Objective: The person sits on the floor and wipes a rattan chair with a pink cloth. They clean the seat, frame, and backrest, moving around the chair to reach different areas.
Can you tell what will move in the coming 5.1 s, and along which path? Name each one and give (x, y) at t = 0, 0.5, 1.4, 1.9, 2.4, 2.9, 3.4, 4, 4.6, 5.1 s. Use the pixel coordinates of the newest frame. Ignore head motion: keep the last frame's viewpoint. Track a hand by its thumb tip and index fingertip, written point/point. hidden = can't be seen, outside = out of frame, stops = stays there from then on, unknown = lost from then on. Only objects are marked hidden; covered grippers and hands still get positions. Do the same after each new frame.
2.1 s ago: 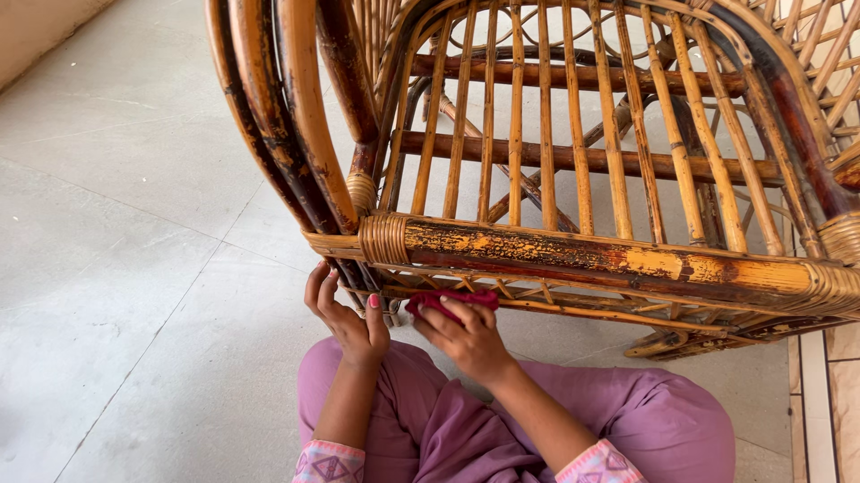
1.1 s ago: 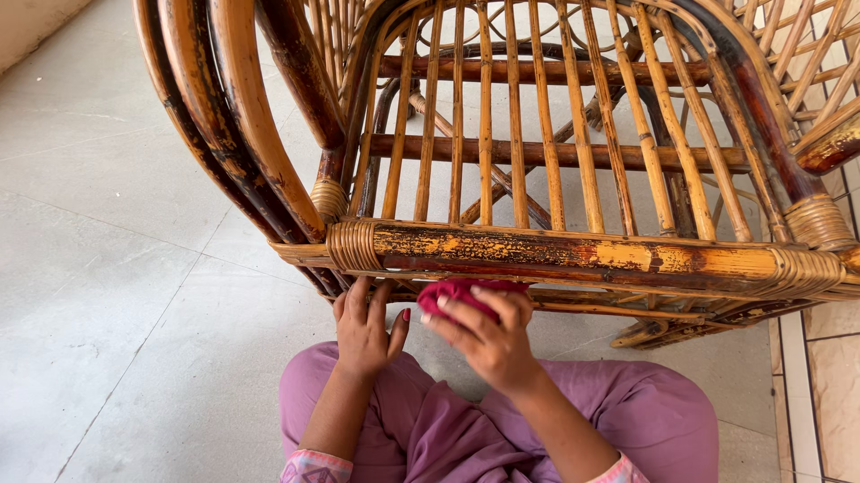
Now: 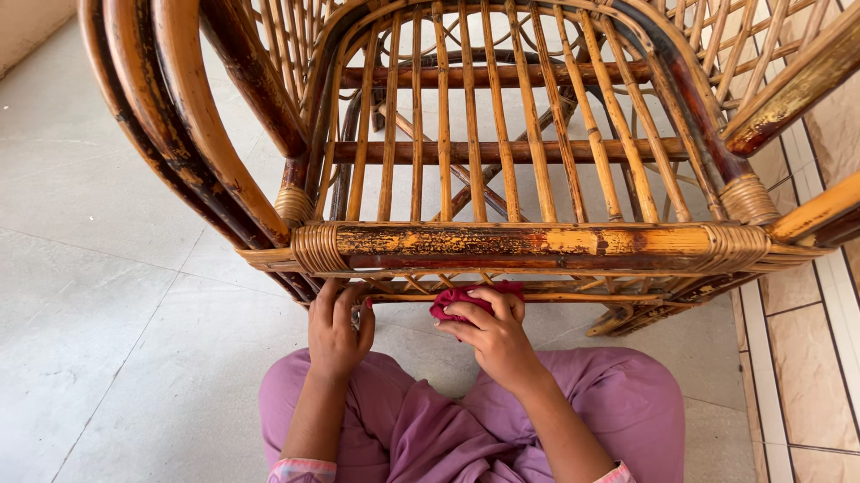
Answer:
pink cloth: (468, 302) (477, 289) (511, 305) (511, 303) (492, 294) (489, 300) (506, 304) (534, 292) (539, 292) (557, 293)
left hand: (365, 303)/(355, 284) (398, 297)/(382, 288) (458, 289)/(466, 280) (467, 284)/(461, 273) (450, 285)/(442, 277) (456, 220)/(446, 220) (453, 225)/(444, 223) (449, 226)/(436, 215) (441, 222)/(430, 217) (443, 219)/(424, 216)
right hand: (461, 332)/(442, 327) (481, 311)/(451, 310) (505, 330)/(483, 326) (500, 325)/(484, 324) (476, 319)/(464, 315) (476, 335)/(461, 328) (507, 328)/(492, 315) (532, 305)/(523, 276) (531, 307)/(526, 277) (548, 301)/(545, 273)

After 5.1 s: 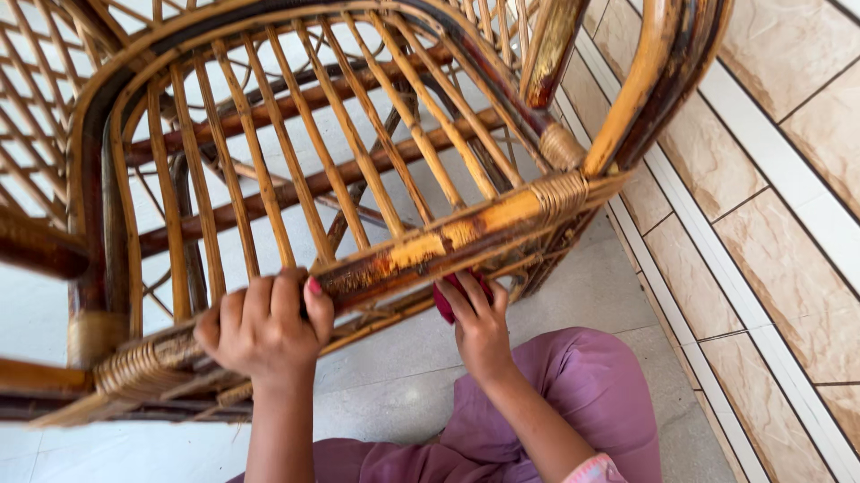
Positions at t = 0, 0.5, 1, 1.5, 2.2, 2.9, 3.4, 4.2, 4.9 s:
pink cloth: (460, 294) (492, 284) (510, 280) (485, 296) (495, 277) (519, 259) (460, 278) (501, 266) (446, 297)
left hand: (302, 275)/(290, 278) (296, 255)/(295, 264) (291, 263)/(291, 265) (324, 278)/(293, 250) (331, 360)/(321, 341) (327, 359)/(309, 340) (328, 359)/(312, 346) (328, 357)/(311, 345) (317, 340)/(313, 333)
right hand: (457, 305)/(440, 281) (489, 296)/(489, 270) (513, 279)/(519, 258) (487, 296)/(490, 278) (490, 283)/(515, 262) (509, 266)/(534, 244) (443, 303)/(469, 270) (501, 276)/(506, 251) (438, 307)/(448, 281)

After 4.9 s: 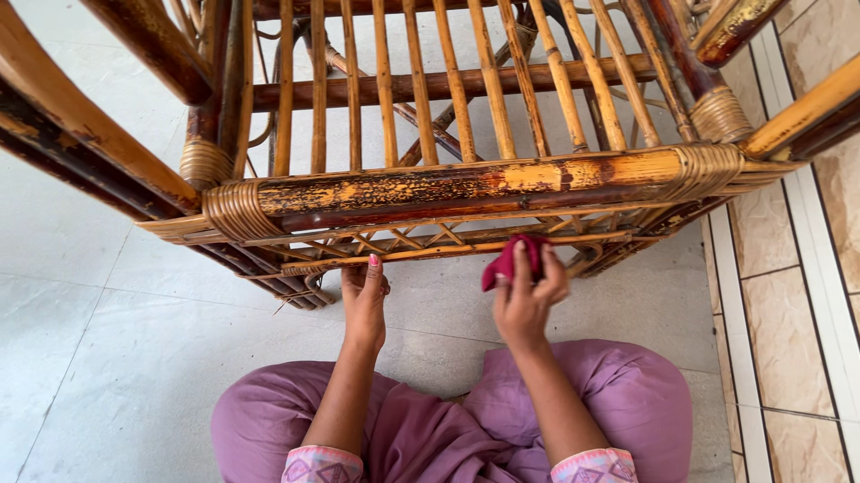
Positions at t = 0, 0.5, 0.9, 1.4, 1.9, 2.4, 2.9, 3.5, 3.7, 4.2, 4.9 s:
pink cloth: (515, 260) (493, 260) (519, 258) (463, 259) (535, 254) (425, 270) (411, 275) (396, 265) (399, 265) (396, 264) (328, 275)
left hand: (375, 258)/(370, 251) (378, 261)/(366, 252) (382, 262)/(368, 251) (379, 257)/(369, 250) (377, 259)/(368, 253) (424, 290)/(409, 259) (418, 291)/(388, 273) (406, 277)/(397, 266) (424, 276)/(414, 263) (401, 279)/(403, 261) (319, 284)/(319, 278)
right hand: (501, 268)/(523, 245) (482, 267)/(495, 243) (517, 261)/(522, 242) (432, 288)/(466, 252) (515, 263)/(562, 239) (408, 316)/(423, 267) (461, 289)/(490, 252) (466, 269)/(485, 227) stops

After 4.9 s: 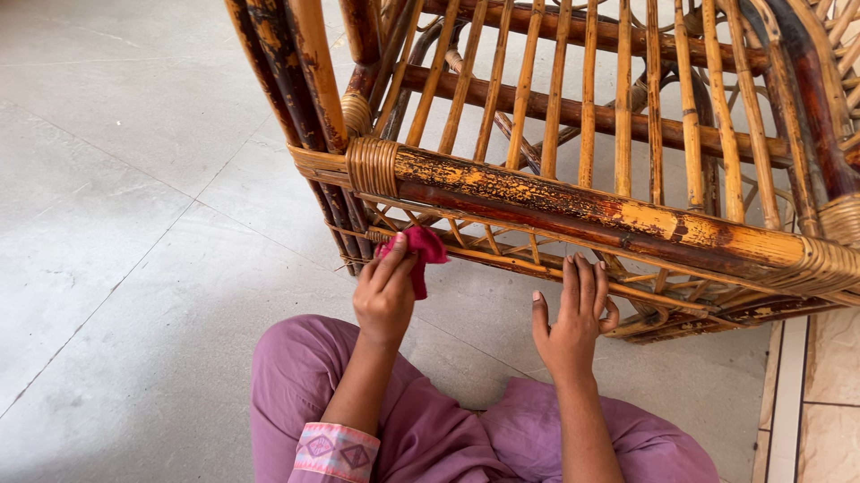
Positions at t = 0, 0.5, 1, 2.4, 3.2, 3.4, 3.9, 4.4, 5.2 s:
pink cloth: (417, 255) (369, 253) (382, 256) (382, 286) (336, 221) (324, 231) (326, 248) (324, 262) (338, 252)
left hand: (406, 260)/(409, 255) (354, 256)/(359, 248) (373, 266)/(374, 259) (378, 281)/(374, 275) (346, 209)/(314, 187) (339, 220)/(297, 203) (328, 240)/(321, 236) (317, 254)/(322, 260) (332, 247)/(321, 238)

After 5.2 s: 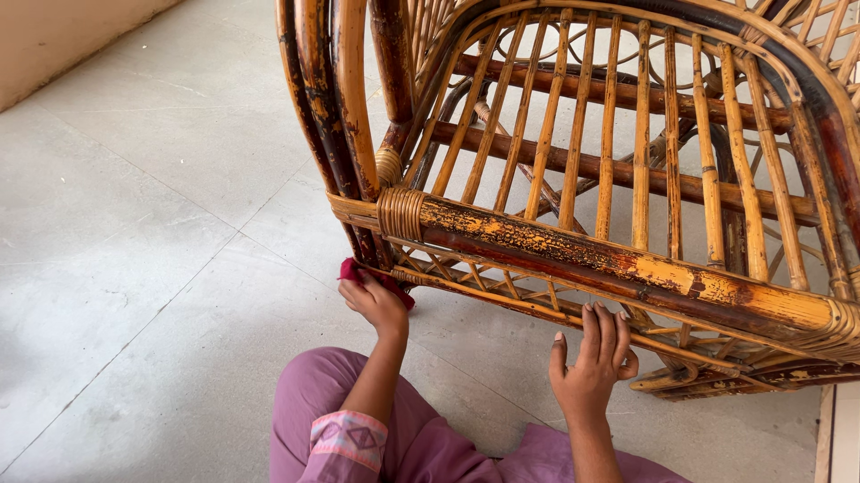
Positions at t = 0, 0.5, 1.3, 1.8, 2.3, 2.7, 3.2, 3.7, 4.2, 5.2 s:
pink cloth: (365, 279) (359, 278) (404, 293) (386, 249) (390, 276) (372, 260) (400, 270) (426, 284) (445, 286) (491, 306)
left hand: (361, 274)/(351, 265) (360, 277)/(354, 280) (404, 281)/(363, 278) (381, 246)/(359, 217) (373, 269)/(359, 238) (369, 251)/(348, 228) (403, 266)/(384, 246) (421, 290)/(418, 271) (438, 278)/(442, 265) (477, 305)/(495, 294)

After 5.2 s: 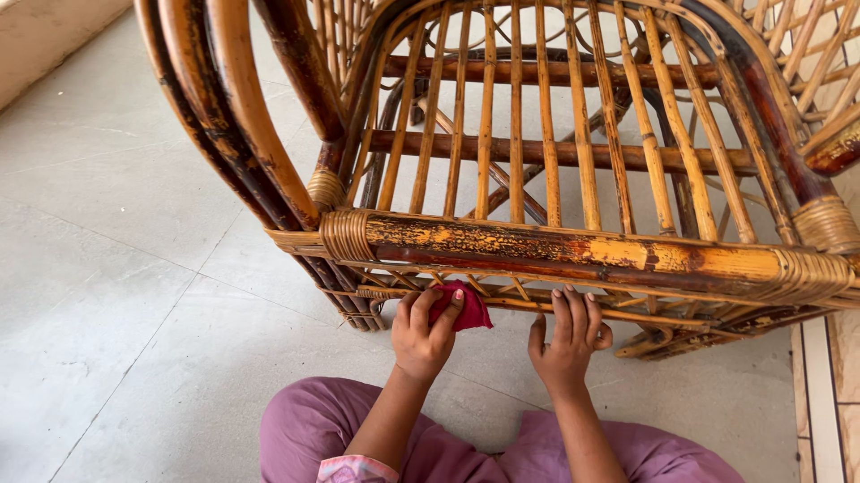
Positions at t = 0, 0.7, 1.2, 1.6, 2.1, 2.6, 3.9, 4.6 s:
pink cloth: (460, 306) (485, 305) (517, 299) (521, 318) (505, 347) (521, 352) (357, 280) (561, 312)
left hand: (445, 307)/(460, 293) (479, 303)/(491, 294) (510, 300)/(524, 284) (507, 325)/(521, 305) (502, 337)/(499, 307) (459, 336)/(463, 312) (332, 289)/(326, 253) (351, 284)/(329, 251)
right hand: (542, 314)/(557, 293) (537, 312)/(549, 290) (534, 318)/(549, 289) (534, 323)/(548, 291) (535, 350)/(556, 317) (506, 359)/(538, 335) (345, 295)/(339, 284) (561, 318)/(564, 301)

